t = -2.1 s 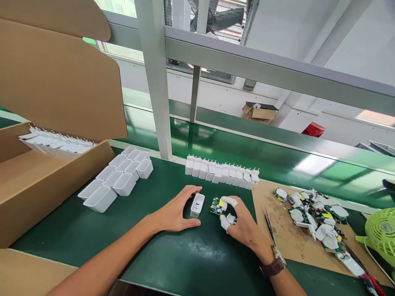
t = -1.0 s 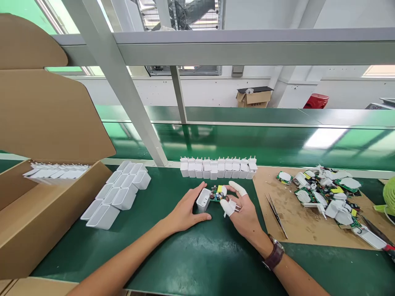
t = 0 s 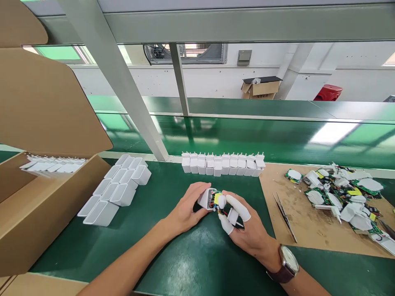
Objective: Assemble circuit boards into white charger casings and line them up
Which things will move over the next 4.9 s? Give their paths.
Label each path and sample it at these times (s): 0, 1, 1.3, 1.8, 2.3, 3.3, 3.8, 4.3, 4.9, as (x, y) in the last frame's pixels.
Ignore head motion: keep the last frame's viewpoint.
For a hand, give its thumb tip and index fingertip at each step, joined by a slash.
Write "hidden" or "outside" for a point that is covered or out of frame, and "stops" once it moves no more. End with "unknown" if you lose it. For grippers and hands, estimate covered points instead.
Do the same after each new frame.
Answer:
white charger casing: (206, 199) (209, 201) (209, 202) (210, 206) (214, 208) (209, 205) (208, 209) stops
circuit board with white plug cap: (217, 201) (219, 201) (219, 201) (218, 206) (212, 203) (207, 202) (208, 193) (210, 184) (210, 200)
left hand: (210, 208)/(211, 186) (212, 208)/(215, 189) (213, 210)/(215, 190) (216, 215)/(219, 193) (211, 209)/(215, 188) (211, 208)/(207, 194) (213, 224)/(205, 186) (212, 217)/(204, 183) (213, 216)/(211, 211)
right hand: (226, 215)/(225, 196) (228, 214)/(224, 193) (228, 213)/(225, 192) (222, 217)/(221, 196) (224, 215)/(212, 203) (218, 217)/(211, 203) (216, 202)/(210, 202) (214, 202)/(214, 200) (205, 219)/(211, 187)

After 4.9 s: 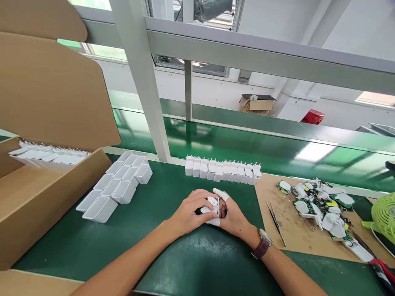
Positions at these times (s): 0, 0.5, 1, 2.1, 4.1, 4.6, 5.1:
bunch of assembled white chargers: (193, 167) (193, 167) (193, 167) (185, 165) hidden outside outside
left hand: (217, 216)/(214, 212) (216, 213)/(221, 206) (218, 216)/(215, 211) (191, 173)/(190, 152) unknown

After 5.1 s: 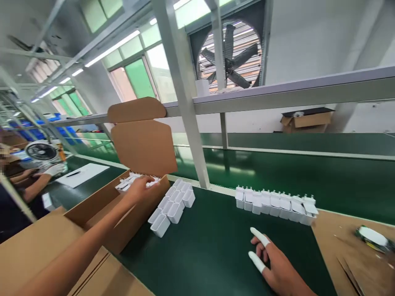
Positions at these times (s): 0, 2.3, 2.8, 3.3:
bunch of assembled white chargers: (283, 206) (283, 206) (283, 206) (276, 199)

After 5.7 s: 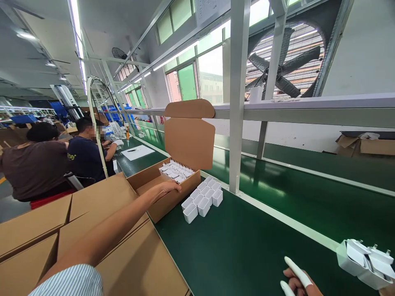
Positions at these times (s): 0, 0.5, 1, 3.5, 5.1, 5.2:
bunch of assembled white chargers: (367, 263) (367, 263) (367, 244) (164, 172) hidden hidden
white charger casing: (190, 213) (190, 213) (190, 213) (193, 210) hidden (278, 235)
circuit board with white plug cap: hidden hidden hidden hidden (317, 257) (326, 261)
left hand: (183, 185)/(181, 188) (193, 172)/(186, 174) (382, 274)/(369, 225) (191, 218)/(193, 209) unknown

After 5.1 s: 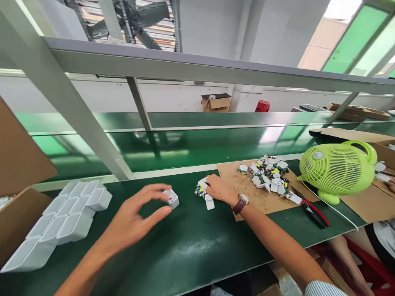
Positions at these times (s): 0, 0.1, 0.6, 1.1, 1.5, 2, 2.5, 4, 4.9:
white charger casing: hidden (170, 199) (174, 201) (174, 202) (172, 205) (179, 208) (177, 202) (180, 203) (185, 208)
circuit board with white plug cap: (202, 188) (206, 187) (199, 194) (195, 194) (190, 194) (194, 189) (187, 198) (187, 198) (182, 203)
right hand: (205, 186)/(203, 189) (204, 190)/(206, 190) (205, 204)/(200, 184) (202, 200)/(197, 187) (199, 202)/(195, 187) (202, 199)/(200, 183) (198, 208)/(191, 191) (198, 207)/(191, 189) (194, 211)/(183, 204)

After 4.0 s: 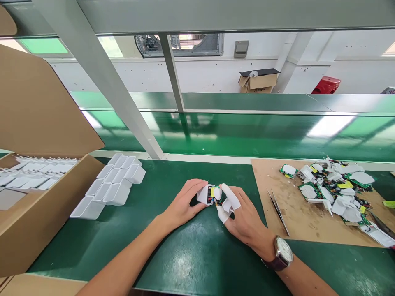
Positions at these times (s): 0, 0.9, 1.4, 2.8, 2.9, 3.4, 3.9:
white charger casing: (204, 195) (210, 201) (209, 199) (212, 198) (213, 197) (213, 192) (214, 202)
circuit board with white plug cap: (214, 194) (208, 195) (203, 199) (211, 182) (211, 183) (207, 190) (213, 196)
left hand: (207, 203)/(209, 184) (203, 198)/(209, 182) (210, 207)/(203, 174) (215, 210)/(208, 184) (214, 209)/(207, 183) (204, 195)/(206, 182) (213, 214)/(219, 202)
right hand: (225, 205)/(220, 185) (219, 207)/(208, 197) (217, 205)/(205, 196) (216, 193)/(210, 198) (216, 193)/(209, 200) (217, 202)/(221, 180) (210, 209)/(212, 183)

